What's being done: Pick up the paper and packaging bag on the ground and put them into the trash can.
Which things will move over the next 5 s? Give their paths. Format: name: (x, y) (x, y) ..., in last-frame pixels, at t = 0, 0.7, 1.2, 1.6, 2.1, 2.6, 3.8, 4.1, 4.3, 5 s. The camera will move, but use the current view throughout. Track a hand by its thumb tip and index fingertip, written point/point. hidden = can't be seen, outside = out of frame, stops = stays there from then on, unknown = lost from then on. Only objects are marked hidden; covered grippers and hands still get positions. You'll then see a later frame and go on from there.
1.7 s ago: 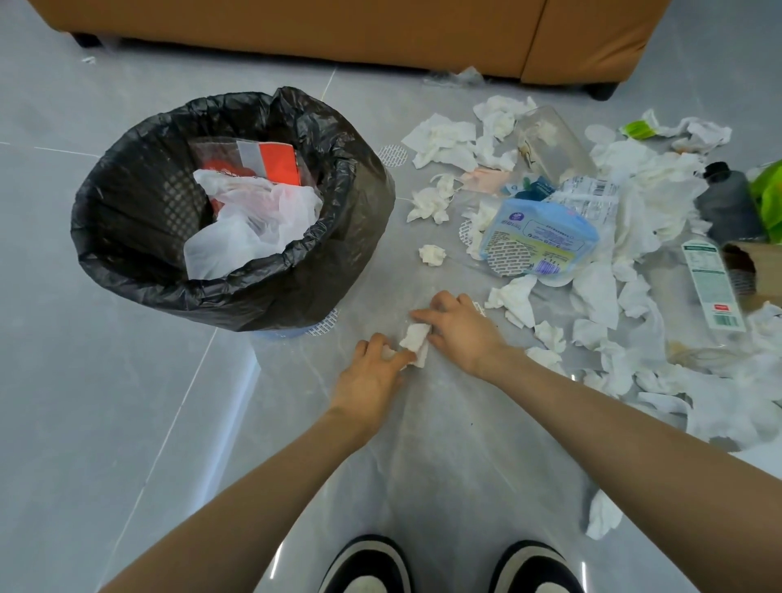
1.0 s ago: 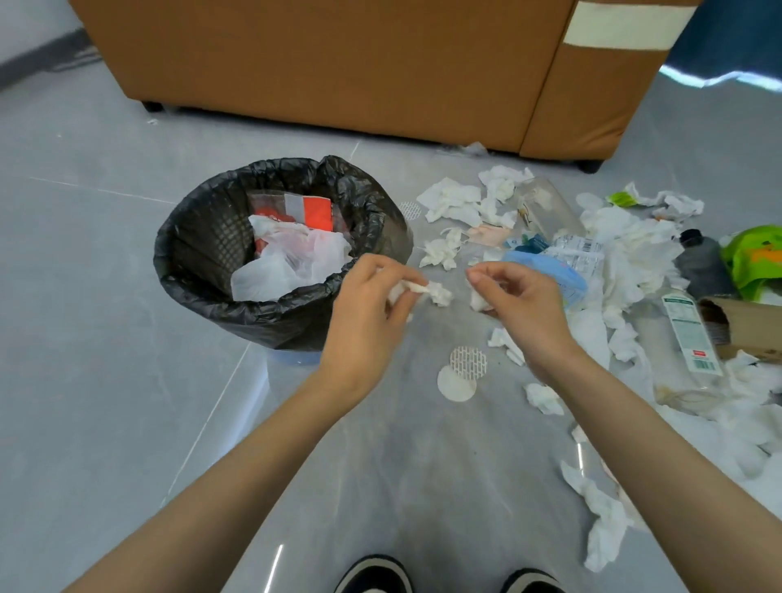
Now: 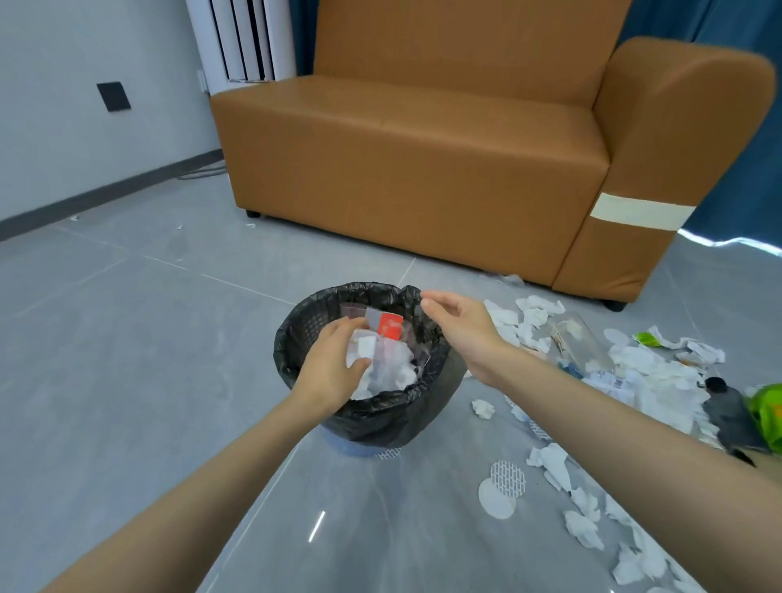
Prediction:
pair of round paper seals: (502, 488) (502, 488) (502, 488) (510, 483) (509, 508) (492, 502) hidden hidden hidden hidden
crumpled white tissue wad: (583, 529) (583, 529) (581, 527) (580, 526) (571, 523) (564, 518) hidden hidden hidden hidden
left hand: (367, 356)/(366, 318) (418, 412)/(418, 417) (503, 508)/(534, 463) (512, 501)/(512, 458) (519, 520)/(517, 477) (495, 519)/(501, 481) (499, 394)/(512, 363) (575, 485)/(588, 457) (593, 538)/(607, 511) outside/(623, 585)
right hand: (423, 301)/(419, 292) (492, 397)/(480, 379) (560, 492)/(550, 472) (581, 543)/(574, 512) (561, 539)/(566, 508) (554, 522)/(553, 506) (577, 430)/(570, 410) (652, 576)/(646, 548) outside outside

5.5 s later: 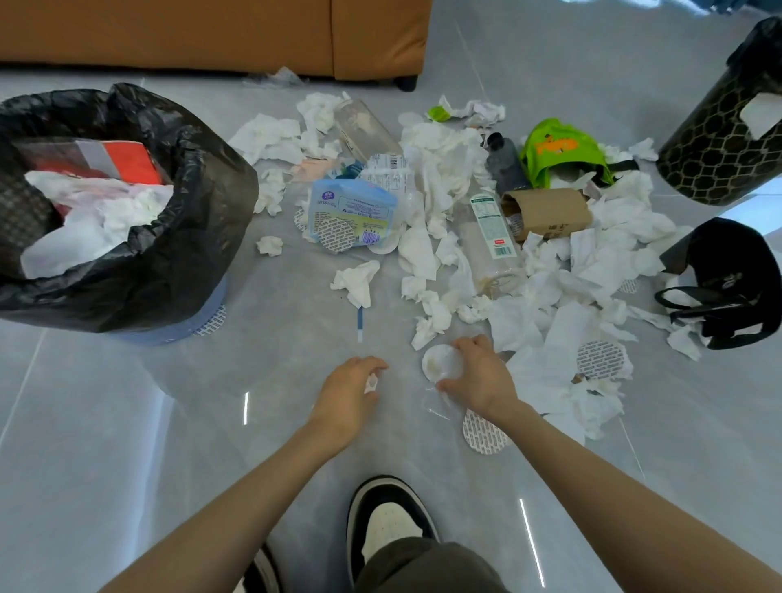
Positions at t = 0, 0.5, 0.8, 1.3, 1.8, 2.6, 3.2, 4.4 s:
long white tissue strip: (371, 383) (310, 275) (70, 175) outside hidden hidden hidden hidden
clear plastic packaging with round lid: (442, 364) (419, 256) (322, 117) (131, 162) (119, 206) stops
curved white tissue scrap: hidden (407, 375) (407, 375) (407, 375) (407, 375) (412, 366) (382, 389) (276, 237)
round printed seal with white paper sheet: (485, 432) (485, 432) (485, 432) (485, 432) (485, 432) (440, 457) (444, 447) (361, 243)
left hand: (371, 389)/(385, 361) (337, 273)/(334, 241) (130, 127)/(115, 84) outside (122, 191)/(135, 151) (384, 401)/(416, 371) (380, 400)/(381, 372) (260, 237)/(262, 247)
right hand: (440, 377)/(450, 349) (428, 251)/(432, 259) (321, 100)/(325, 105) (97, 134)/(115, 122) (275, 220)/(257, 209) (443, 467)/(437, 420) (437, 464)/(441, 425) (374, 248)/(373, 232)

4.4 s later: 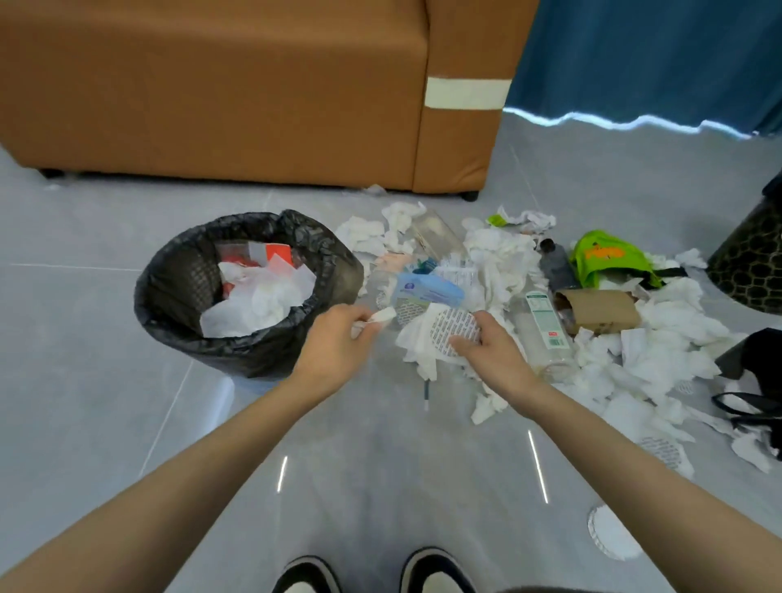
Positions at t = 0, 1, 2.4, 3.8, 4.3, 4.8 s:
round printed seal with white paper sheet: (448, 330) (245, 311) stops
crumpled white tissue: hidden hidden hidden (482, 486) (461, 459) (428, 384)
small white tissue scrap: hidden hidden hidden hidden (497, 473) (482, 409)
left hand: (375, 319)/(373, 326) (249, 243)/(246, 211) (523, 398)/(518, 377) (470, 492)/(471, 466) (464, 479)/(456, 442) (426, 396)/(421, 377)
right hand: (454, 333)/(453, 320) (329, 235)/(325, 222) (627, 483)/(634, 462) (489, 516)/(491, 486) (478, 476)/(478, 476) (481, 418)/(475, 389)

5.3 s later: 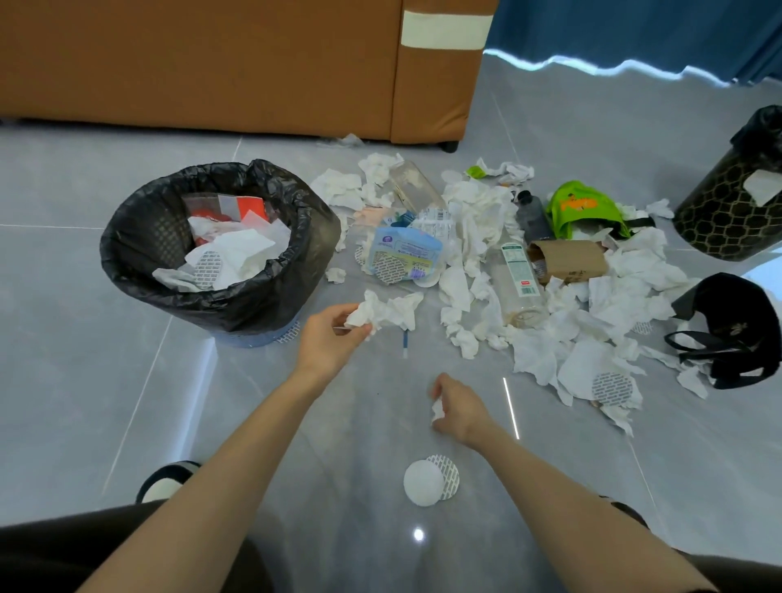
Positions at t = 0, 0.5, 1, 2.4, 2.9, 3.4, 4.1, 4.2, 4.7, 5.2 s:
trash can with black liner and blue base: (220, 249) (220, 249) (220, 249) (262, 278) (216, 292) (197, 291) (133, 296) (134, 294) (178, 285) (267, 280)
crumpled white tissue: (369, 313) (331, 260) (234, 243) hidden hidden hidden hidden hidden hidden hidden
small white tissue scrap: (437, 410) (404, 362) hidden hidden hidden hidden hidden hidden hidden hidden
overlapping white round seals: (429, 481) (429, 481) (429, 481) (411, 455) (263, 295) (152, 293) (152, 293) (152, 293) (152, 293) hidden
round printed seal: (291, 331) (291, 331) (291, 331) (291, 331) (291, 331) (291, 331) (258, 371) (259, 369) (312, 391) (416, 441)
left hand: (370, 325)/(363, 308) (324, 274)/(318, 256) (215, 244)/(192, 222) (274, 333)/(289, 300) (239, 350)/(251, 311) (208, 327)/(224, 316) (111, 360)/(145, 342) (116, 368)/(146, 351) (168, 348)/(196, 331) (316, 340)/(303, 298)
right hand: (437, 418)/(436, 396) (394, 363)/(400, 352) (266, 228)/(290, 216) (408, 465)/(414, 443) (276, 278)/(294, 261) (364, 337)/(361, 326) (263, 406)/(254, 376) (269, 410)/(253, 378) (331, 407)/(318, 385) (426, 446)/(420, 428)

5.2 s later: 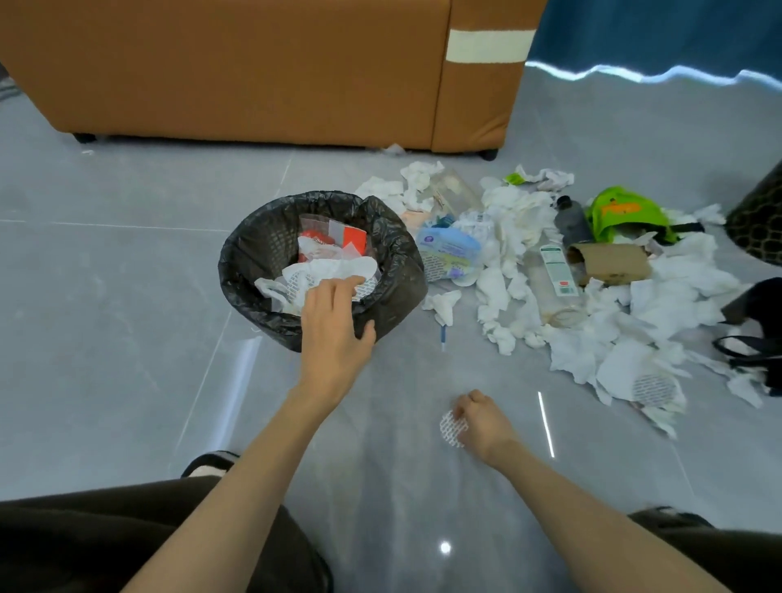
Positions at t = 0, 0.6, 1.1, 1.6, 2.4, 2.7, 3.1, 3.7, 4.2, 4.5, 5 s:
round printed seal: (453, 428) (560, 398) (579, 382) (568, 321) (291, 271) (291, 271) hidden hidden hidden hidden hidden
triangular crumpled white tissue: (442, 304) (442, 304) (442, 304) (442, 304) (442, 304) (442, 304) (442, 304) (445, 302) (457, 396) (445, 416) (440, 444)
torn white tissue piece: (574, 351) (574, 351) (574, 351) (574, 351) (574, 351) (574, 351) (574, 351) (536, 356) (481, 410) (485, 410) (522, 337)
thin blue and white wrapper: (444, 336) (444, 336) (444, 336) (444, 336) (444, 336) (444, 336) (445, 363) (446, 404) (448, 437) (456, 451) (456, 451)
white paper sheet with round printed seal: (639, 378) (639, 378) (639, 378) (639, 378) (639, 378) (639, 378) (639, 378) (639, 378) (543, 400) (546, 429) (546, 429)
left hand: (369, 322)/(359, 283) (500, 352)/(510, 322) (482, 370)/(495, 352) (475, 324)/(484, 311) (346, 255)/(350, 233) (445, 283)/(456, 259) (490, 335)/(498, 317) (469, 330)/(466, 303) (447, 390)/(460, 374) (443, 428)/(447, 403) (430, 439)/(439, 420)
right hand: (464, 433)/(457, 417) (557, 402)/(554, 402) (573, 390)/(573, 380) (561, 329)/(561, 317) (427, 270)/(427, 257) (525, 324)/(520, 313) (570, 364)/(583, 343) (538, 373)/(546, 347) (490, 420)/(485, 401) (496, 420)/(496, 428) (517, 326)/(514, 327)

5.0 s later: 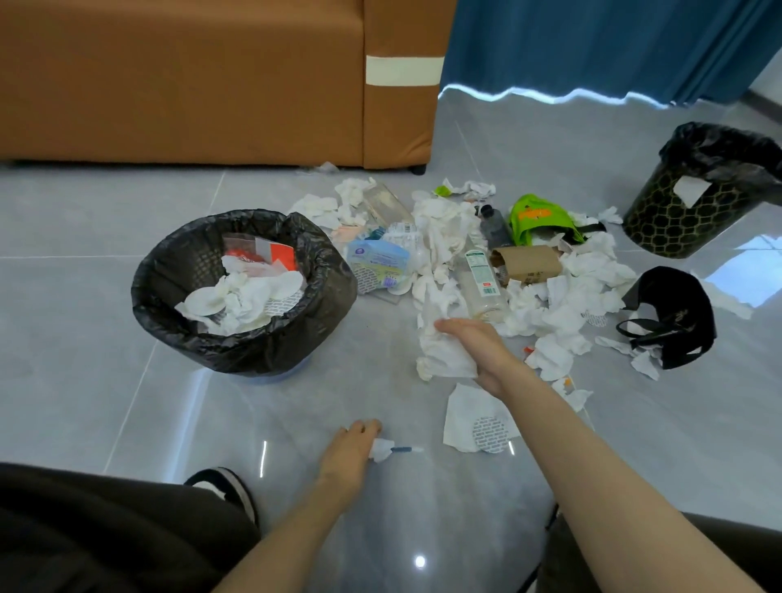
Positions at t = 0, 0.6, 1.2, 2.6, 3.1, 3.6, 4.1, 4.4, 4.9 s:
triangular crumpled white tissue: (380, 450) (341, 299) hidden hidden hidden hidden hidden hidden hidden
torn white tissue piece: (444, 336) (385, 228) (273, 280) (273, 280) (273, 280) (273, 280) hidden hidden hidden
thin blue and white wrapper: (404, 450) (404, 450) (404, 450) (399, 480) (382, 491) (350, 318) hidden hidden hidden
white paper sheet with round printed seal: (480, 422) (480, 422) (480, 422) (458, 437) (447, 440) (396, 265) (208, 240) (208, 258) (208, 258)
left hand: (369, 446)/(377, 426) (343, 309)/(339, 295) (237, 282)/(234, 253) (390, 466)/(394, 459) (359, 472)/(368, 457) (330, 313)/(330, 315) (216, 291)/(212, 280) (236, 281)/(224, 259) (387, 311)/(391, 292)
right hand: (434, 325)/(431, 327) (376, 228)/(376, 224) (298, 249)/(294, 234) (458, 451)/(474, 424) (441, 440)/(454, 438) (392, 263)/(398, 262) (259, 265)/(272, 252) (335, 265)/(334, 255) (456, 338)/(453, 330)

